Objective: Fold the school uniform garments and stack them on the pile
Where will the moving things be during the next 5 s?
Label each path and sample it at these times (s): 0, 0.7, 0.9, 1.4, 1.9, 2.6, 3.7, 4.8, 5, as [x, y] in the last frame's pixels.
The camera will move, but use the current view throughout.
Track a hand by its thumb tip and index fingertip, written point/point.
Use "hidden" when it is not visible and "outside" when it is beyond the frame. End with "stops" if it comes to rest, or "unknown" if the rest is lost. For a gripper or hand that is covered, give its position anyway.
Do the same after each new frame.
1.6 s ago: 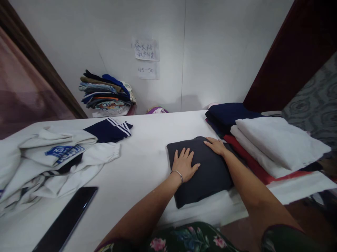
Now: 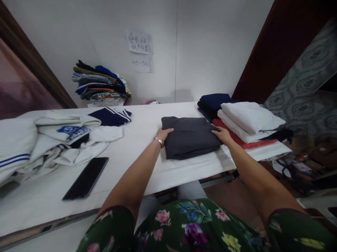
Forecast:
dark gray folded garment: [190, 137] [169, 141] stops
left hand: [174, 129]/[171, 128] [150, 138]/[142, 134] [150, 137]/[143, 135] [152, 163]/[149, 149] [149, 160]/[146, 149] [145, 161]/[142, 147] [141, 160]/[138, 149] [143, 121]/[146, 123] [147, 122]/[148, 126]
right hand: [212, 130]/[214, 127] [186, 141]/[186, 131] [183, 142]/[182, 134] [189, 156]/[188, 143] [189, 156]/[187, 144] [198, 150]/[195, 138] [195, 153]/[193, 141] [173, 119]/[175, 119] [172, 119]/[177, 122]

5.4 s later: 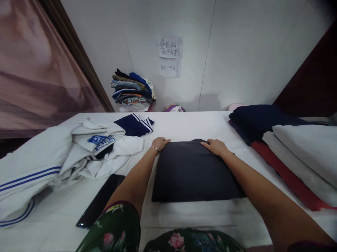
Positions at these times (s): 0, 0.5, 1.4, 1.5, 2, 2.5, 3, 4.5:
dark gray folded garment: [194, 170] [194, 171] [195, 169] [195, 169] [188, 171] [187, 171] [187, 171] [193, 163]
left hand: [170, 140]/[166, 146] [172, 141]/[167, 145] [169, 160]/[159, 156] [172, 159]/[164, 157] [165, 163]/[158, 159] [165, 164]/[157, 158] [146, 180]/[150, 164] unknown
right hand: [202, 142]/[208, 145] [203, 138]/[206, 142] [228, 152]/[229, 151] [226, 155]/[230, 149] [220, 161]/[224, 150] [200, 159]/[200, 148] [245, 184]/[231, 167] [221, 147]/[221, 145]

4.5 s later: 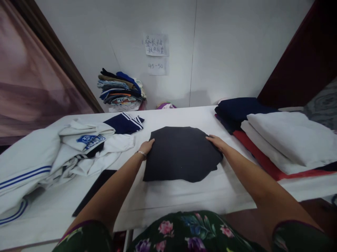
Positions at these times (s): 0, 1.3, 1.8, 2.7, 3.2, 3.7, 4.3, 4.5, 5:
right hand: [205, 137]/[207, 136] [201, 180]/[197, 160] [200, 167]/[194, 159] [204, 164]/[199, 160] [206, 167]/[201, 166] [206, 172]/[200, 166] [190, 164]/[188, 152] [191, 148]/[190, 139] [190, 128]/[192, 130]

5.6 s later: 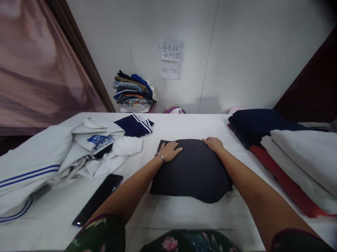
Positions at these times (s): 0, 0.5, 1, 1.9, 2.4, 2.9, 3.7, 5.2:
dark gray folded garment: [191, 169] [191, 169] [191, 169] [192, 166] [200, 117] [197, 178] stops
left hand: [182, 146]/[179, 142] [181, 146]/[178, 144] [161, 154]/[158, 155] [168, 147]/[168, 152] [166, 125]/[164, 113] [159, 186]/[167, 185] [186, 189]/[189, 172] [180, 148]/[182, 148]
right hand: [203, 139]/[206, 142] [199, 148]/[199, 143] [222, 154]/[221, 149] [219, 156]/[216, 148] [231, 129]/[230, 121] unknown

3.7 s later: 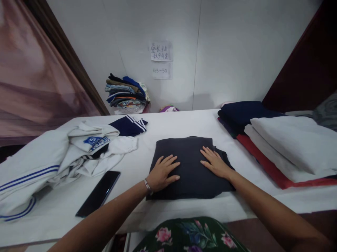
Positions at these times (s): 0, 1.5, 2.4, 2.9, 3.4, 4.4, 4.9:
left hand: [177, 177]/[180, 163] [172, 143]/[175, 143] [169, 150]/[166, 145] [158, 172]/[153, 162] [160, 168]/[155, 163] [173, 177]/[169, 162] [162, 173]/[171, 159]
right hand: [201, 163]/[199, 152] [190, 141]/[194, 142] [189, 150]/[187, 145] [223, 165]/[222, 156] [221, 167]/[224, 155] [207, 175]/[203, 164] [208, 169]/[197, 162]

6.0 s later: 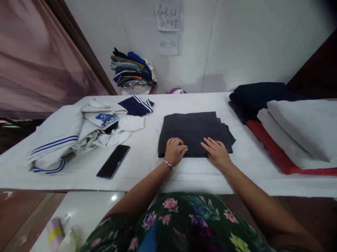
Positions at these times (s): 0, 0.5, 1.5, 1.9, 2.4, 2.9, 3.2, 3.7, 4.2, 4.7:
left hand: [187, 148]/[188, 149] [189, 150]/[189, 153] [177, 124]/[172, 118] [183, 125]/[178, 120] [181, 119]/[176, 119] stops
right hand: [210, 151]/[201, 144] [211, 152]/[201, 144] [197, 135]/[195, 125] [199, 120]/[203, 116] [199, 120]/[203, 118] [185, 115]/[189, 116] [186, 116]/[191, 118] [198, 116]/[200, 117] [201, 120]/[202, 116] [225, 134]/[225, 129]

